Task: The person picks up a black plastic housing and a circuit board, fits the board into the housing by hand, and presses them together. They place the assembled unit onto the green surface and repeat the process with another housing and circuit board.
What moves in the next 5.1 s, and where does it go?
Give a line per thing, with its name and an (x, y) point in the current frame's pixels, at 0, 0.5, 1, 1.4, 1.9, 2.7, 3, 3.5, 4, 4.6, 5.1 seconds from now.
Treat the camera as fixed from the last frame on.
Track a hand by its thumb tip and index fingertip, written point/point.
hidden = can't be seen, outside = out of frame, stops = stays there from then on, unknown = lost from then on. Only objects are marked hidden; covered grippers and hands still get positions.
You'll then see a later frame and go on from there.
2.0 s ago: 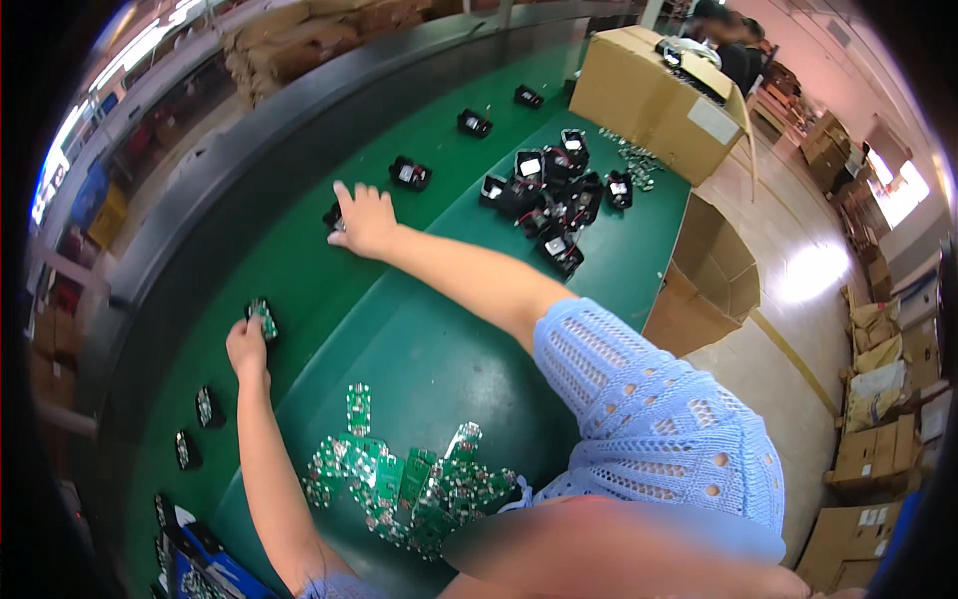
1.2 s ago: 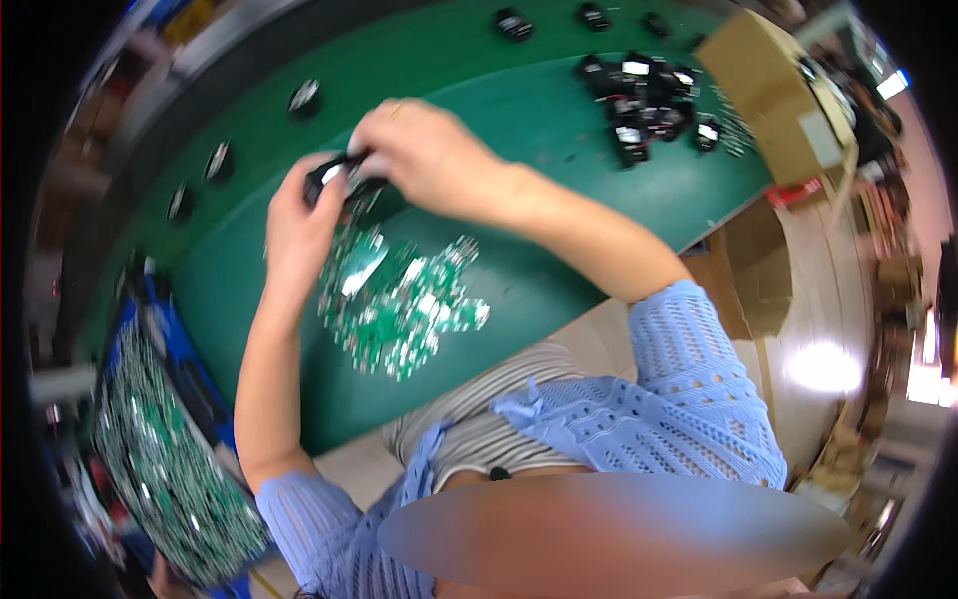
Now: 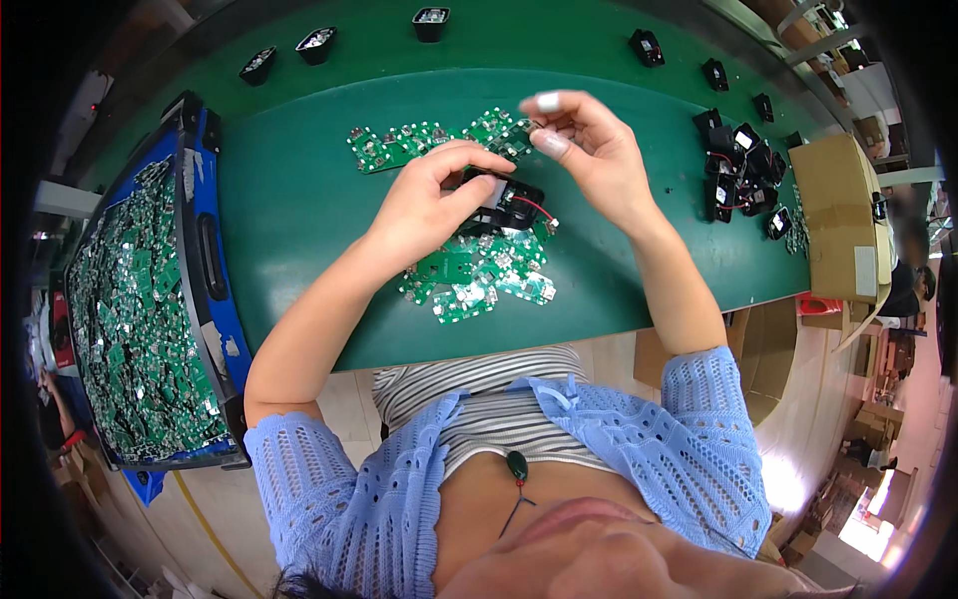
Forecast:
black plastic housing: (501, 202) (460, 158) (457, 158) (456, 155) (448, 164) (476, 163) (482, 156) (468, 173) (463, 153) (453, 164) (451, 165)
green circuit board: (516, 138) (533, 99) (495, 131) (496, 130) (484, 151) (458, 162) (431, 128) (425, 146) (473, 163) (482, 159) (486, 158)
left hand: (491, 182)/(509, 171) (448, 146)/(462, 143) (451, 144)/(459, 143) (445, 142)/(454, 143) (470, 148)/(460, 142) (431, 149)/(448, 141) (432, 149)/(437, 131) (419, 142)/(418, 140) (462, 163)/(458, 123) (469, 169)/(466, 128) (468, 173)/(470, 130)
right hand: (536, 137)/(529, 115) (540, 116)/(536, 105) (535, 136)/(540, 111) (534, 136)/(539, 111) (509, 162)/(515, 138) (480, 157)/(491, 147) (451, 164)/(465, 151) (442, 165)/(447, 148) (500, 164)/(510, 156) (506, 173)/(505, 161) (516, 183)/(507, 163)

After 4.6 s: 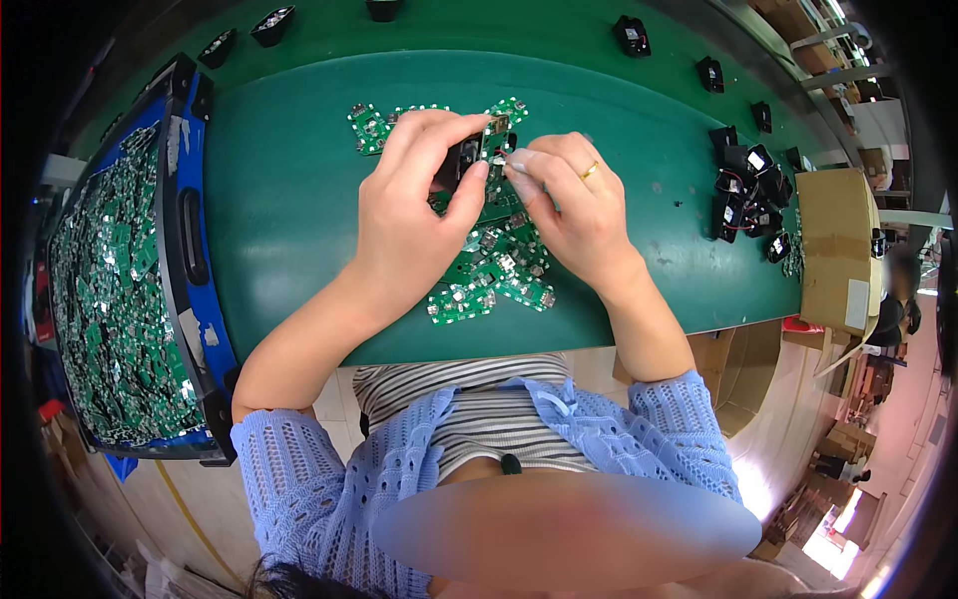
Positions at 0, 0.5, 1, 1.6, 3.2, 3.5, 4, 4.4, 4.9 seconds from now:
black plastic housing: (467, 159) (465, 160) (464, 162) (469, 165) (494, 171) (493, 162) (486, 150) (498, 156) (487, 126)
green circuit board: (495, 154) (498, 153) (497, 154) (503, 154) (477, 188) (486, 172) (509, 152) (502, 157) (489, 123)
left hand: (480, 163)/(483, 119) (479, 168)/(488, 122) (483, 169)/(488, 124) (486, 171)/(491, 127) (486, 170)/(489, 149) (487, 165)/(474, 138) (473, 144)/(486, 115) (486, 151)/(492, 122) (483, 128)/(487, 102)
right hand: (518, 171)/(521, 159) (527, 183)/(523, 162) (527, 183)/(523, 162) (521, 179)/(532, 162) (509, 208)/(501, 186) (512, 183)/(508, 168) (530, 153)/(540, 141) (518, 162)/(521, 150) (513, 136)/(507, 114)

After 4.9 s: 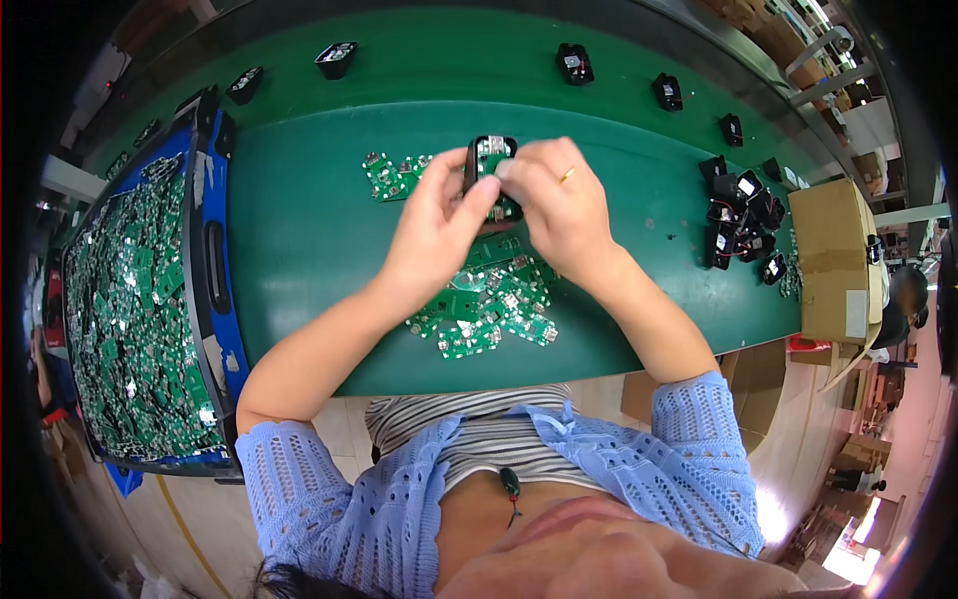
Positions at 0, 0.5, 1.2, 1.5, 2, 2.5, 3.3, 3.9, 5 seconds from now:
black plastic housing: (491, 177) (491, 84) (432, 45) stops
green circuit board: (493, 174) (493, 82) (434, 40) stops
black plastic housing: (575, 63) (575, 63) (540, 64) (497, 104) (452, 167) (448, 169) (455, 169) (464, 167) (473, 190)
green circuit board: (505, 162) (505, 162) (505, 162) (505, 162) (510, 159) (474, 209) (520, 142) (470, 162) (448, 162)
left hand: (488, 178)/(491, 153) (489, 69)/(489, 66) (452, 17)/(431, 18) (481, 97)/(482, 95) (434, 159)/(442, 150) (439, 159)/(440, 145) (454, 155)/(463, 152) (454, 161)/(460, 150) (433, 164)/(434, 143)
right hand: (515, 184)/(509, 164) (491, 90)/(494, 78) (533, 86)/(559, 51) (504, 140)/(517, 88) (530, 167)/(527, 142) (509, 193)/(498, 140) (553, 162)/(556, 131) (511, 172)/(515, 162) (485, 174)/(502, 173)

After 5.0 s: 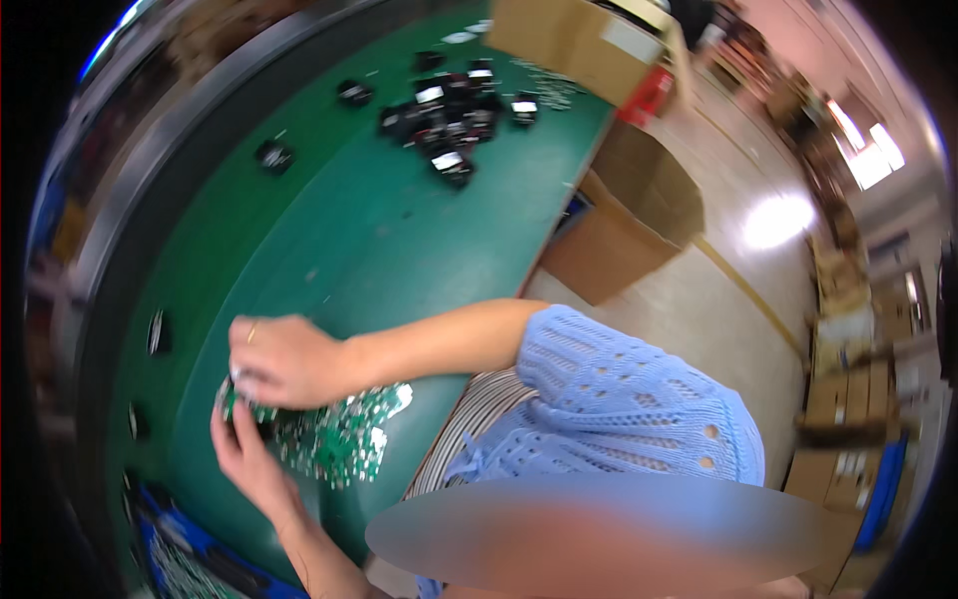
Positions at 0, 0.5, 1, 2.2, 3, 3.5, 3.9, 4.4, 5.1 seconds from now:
black plastic housing: (249, 407) (232, 403) (246, 411) (248, 413) (256, 411) (255, 406) (239, 382) (262, 380) (246, 390)
green circuit board: (233, 395) (249, 400) hidden (247, 400) (248, 393) (255, 391) (239, 383) (255, 403) (249, 402)
left hand: (232, 403)/(223, 386) (225, 389)/(219, 379) (252, 383)/(243, 375) (256, 402)/(232, 387) (258, 402)/(233, 385) (267, 403)/(239, 388) (239, 390)/(214, 381) (249, 393)/(242, 373) (239, 402)/(239, 374)
right hand: (246, 385)/(253, 369) (239, 390)/(243, 380) (270, 389)/(274, 376) (277, 383)/(267, 375) (275, 384)/(269, 376) (273, 382)/(278, 367) (263, 379)/(255, 345) (275, 373)/(240, 343) (265, 375)/(255, 374)

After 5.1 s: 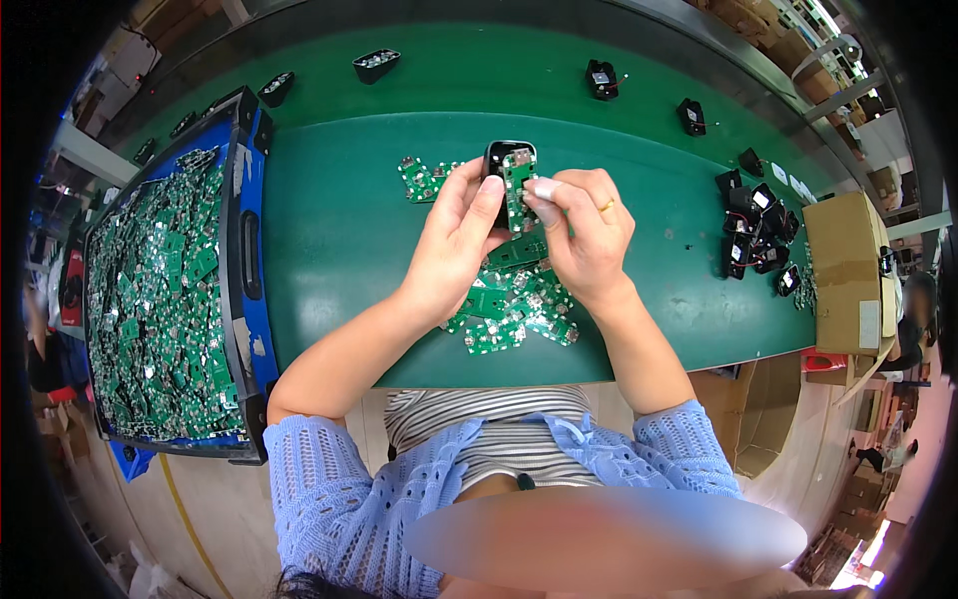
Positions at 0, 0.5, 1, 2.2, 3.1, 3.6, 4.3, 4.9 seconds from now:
black plastic housing: (509, 180) (511, 161) (526, 77) (464, 58) stops
green circuit board: (519, 190) (513, 164) (529, 76) (463, 52) stops
black plastic housing: (602, 79) (602, 79) (602, 79) (437, 147) (446, 167) (453, 176) (472, 175) (469, 199)
green circuit board: hidden hidden hidden (486, 227) (480, 168) (466, 157) (482, 157) (500, 204)
left hand: (494, 177)/(503, 163) (508, 155)/(500, 141) (525, 67)/(520, 66) (429, 145)/(424, 136) (452, 153)/(458, 145) (460, 156)/(463, 152) (463, 157)/(471, 146) (500, 185)/(493, 172)
right hand: (536, 193)/(542, 184) (525, 173)/(539, 140) (528, 84)/(538, 78) (478, 216)/(519, 200) (513, 171)/(515, 145) (499, 156)/(508, 135) (507, 156)/(517, 138) (495, 181)/(496, 165)

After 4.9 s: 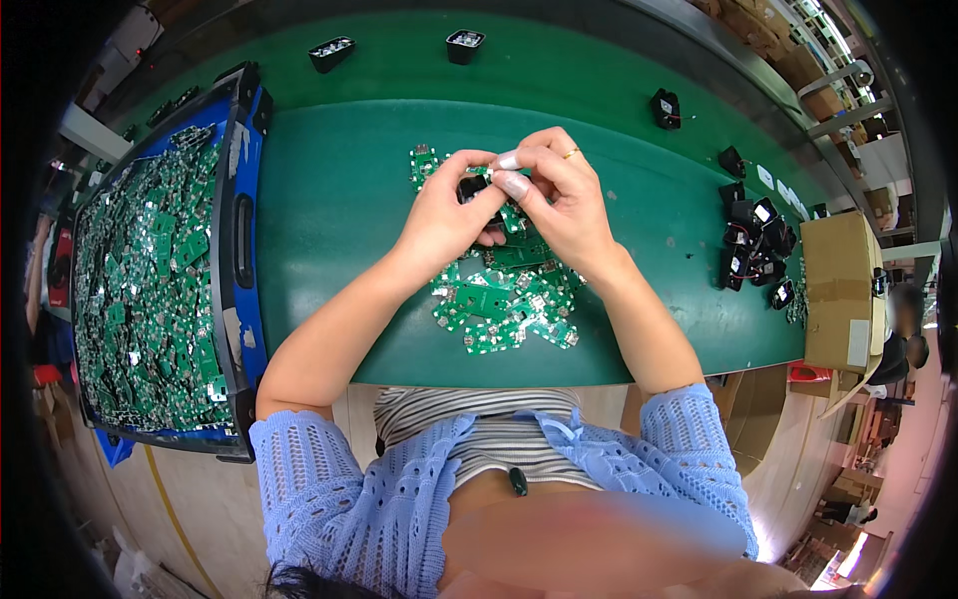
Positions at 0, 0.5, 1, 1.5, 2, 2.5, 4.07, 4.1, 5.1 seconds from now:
black plastic housing: (479, 195) (480, 176) (480, 190) (480, 181) (481, 185) (497, 183) (496, 174) (497, 173) (500, 161)
green circuit board: (509, 202) (504, 173) (510, 200) (507, 182) (509, 184) (527, 179) (488, 209) (492, 204) (512, 162)
left hand: (510, 182)/(502, 168) (501, 172)/(503, 157) (507, 184)/(507, 180) (496, 189)/(503, 144) (500, 194)/(507, 148) (512, 192)/(521, 150) (496, 171)/(488, 154) (493, 170)/(486, 154) (489, 166)/(484, 134)
right hand: (507, 179)/(508, 162) (522, 170)/(526, 160) (525, 189)/(534, 179) (533, 194)/(537, 184) (534, 198)/(536, 188) (536, 195)/(546, 185) (513, 226)/(504, 206) (514, 221)/(506, 201) (529, 172)/(532, 160)

